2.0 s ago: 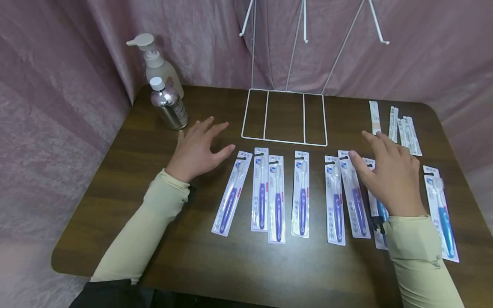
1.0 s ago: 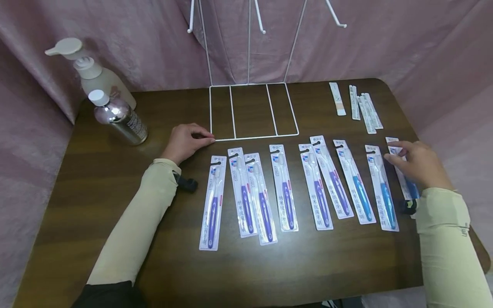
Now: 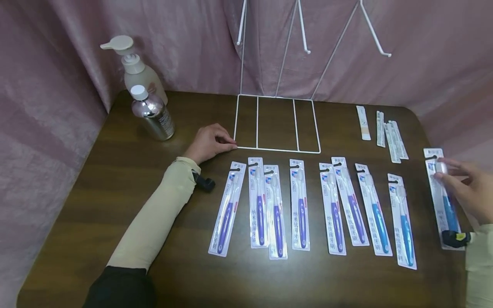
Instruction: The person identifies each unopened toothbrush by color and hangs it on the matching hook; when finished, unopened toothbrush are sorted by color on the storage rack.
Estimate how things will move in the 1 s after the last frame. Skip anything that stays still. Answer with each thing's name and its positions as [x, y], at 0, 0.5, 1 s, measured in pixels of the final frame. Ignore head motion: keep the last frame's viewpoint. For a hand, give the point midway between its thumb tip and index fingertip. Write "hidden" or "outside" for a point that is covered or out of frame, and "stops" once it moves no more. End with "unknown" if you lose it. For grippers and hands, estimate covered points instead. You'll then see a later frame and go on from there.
packaged blue toothbrush: [444, 198] [382, 112] [367, 105]
right hand: [433, 164] [393, 80] [376, 72]

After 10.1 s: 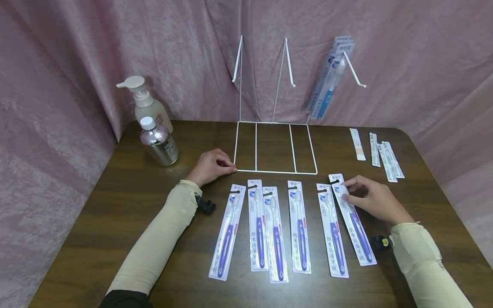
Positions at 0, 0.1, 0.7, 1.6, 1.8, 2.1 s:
packaged purple toothbrush: [353, 220] [355, 211] [307, 135] [280, 106] [278, 94] [278, 82]
right hand: [340, 192] [342, 184] [312, 113] [288, 88] [285, 78] [284, 64]

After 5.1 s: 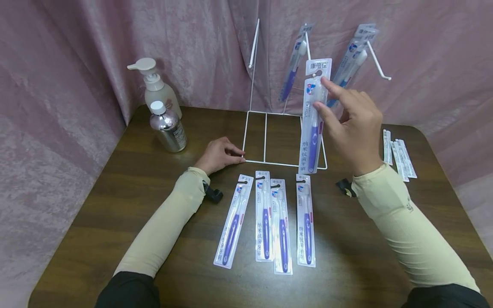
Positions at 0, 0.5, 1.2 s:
packaged purple toothbrush: [314, 117] [293, 98] [298, 73]
right hand: [315, 93] [303, 78] [302, 56]

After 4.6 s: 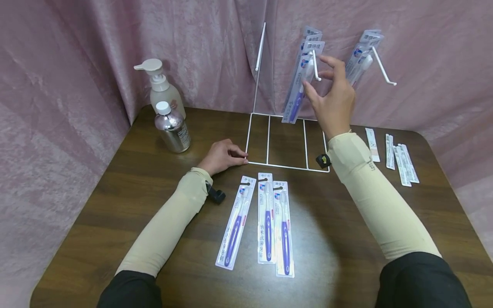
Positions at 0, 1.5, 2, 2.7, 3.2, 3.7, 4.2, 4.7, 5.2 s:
packaged purple toothbrush: [283, 229] [288, 216] [317, 136] [305, 113] [303, 93] [302, 89] stops
right hand: [310, 72] [286, 187] [319, 114] [309, 89] [309, 75] [310, 86] [271, 175] [264, 191] [270, 186]

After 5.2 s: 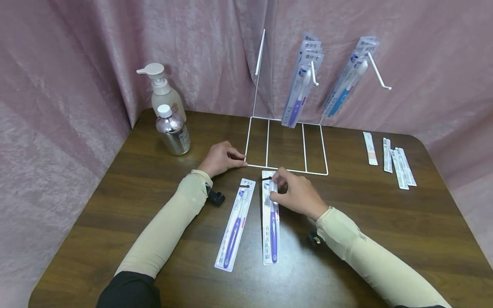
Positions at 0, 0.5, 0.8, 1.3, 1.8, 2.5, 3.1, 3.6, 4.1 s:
packaged purple toothbrush: [271, 217] [302, 157] [313, 127] [303, 113] [300, 101] stops
packaged purple toothbrush: [235, 225] [235, 225] [235, 225] [235, 225] [235, 225] [235, 225] [234, 225] [266, 211] [313, 139]
right hand: [270, 188] [306, 137] [320, 104] [311, 94] [309, 87] [270, 156] [242, 195] [264, 183] [315, 121]

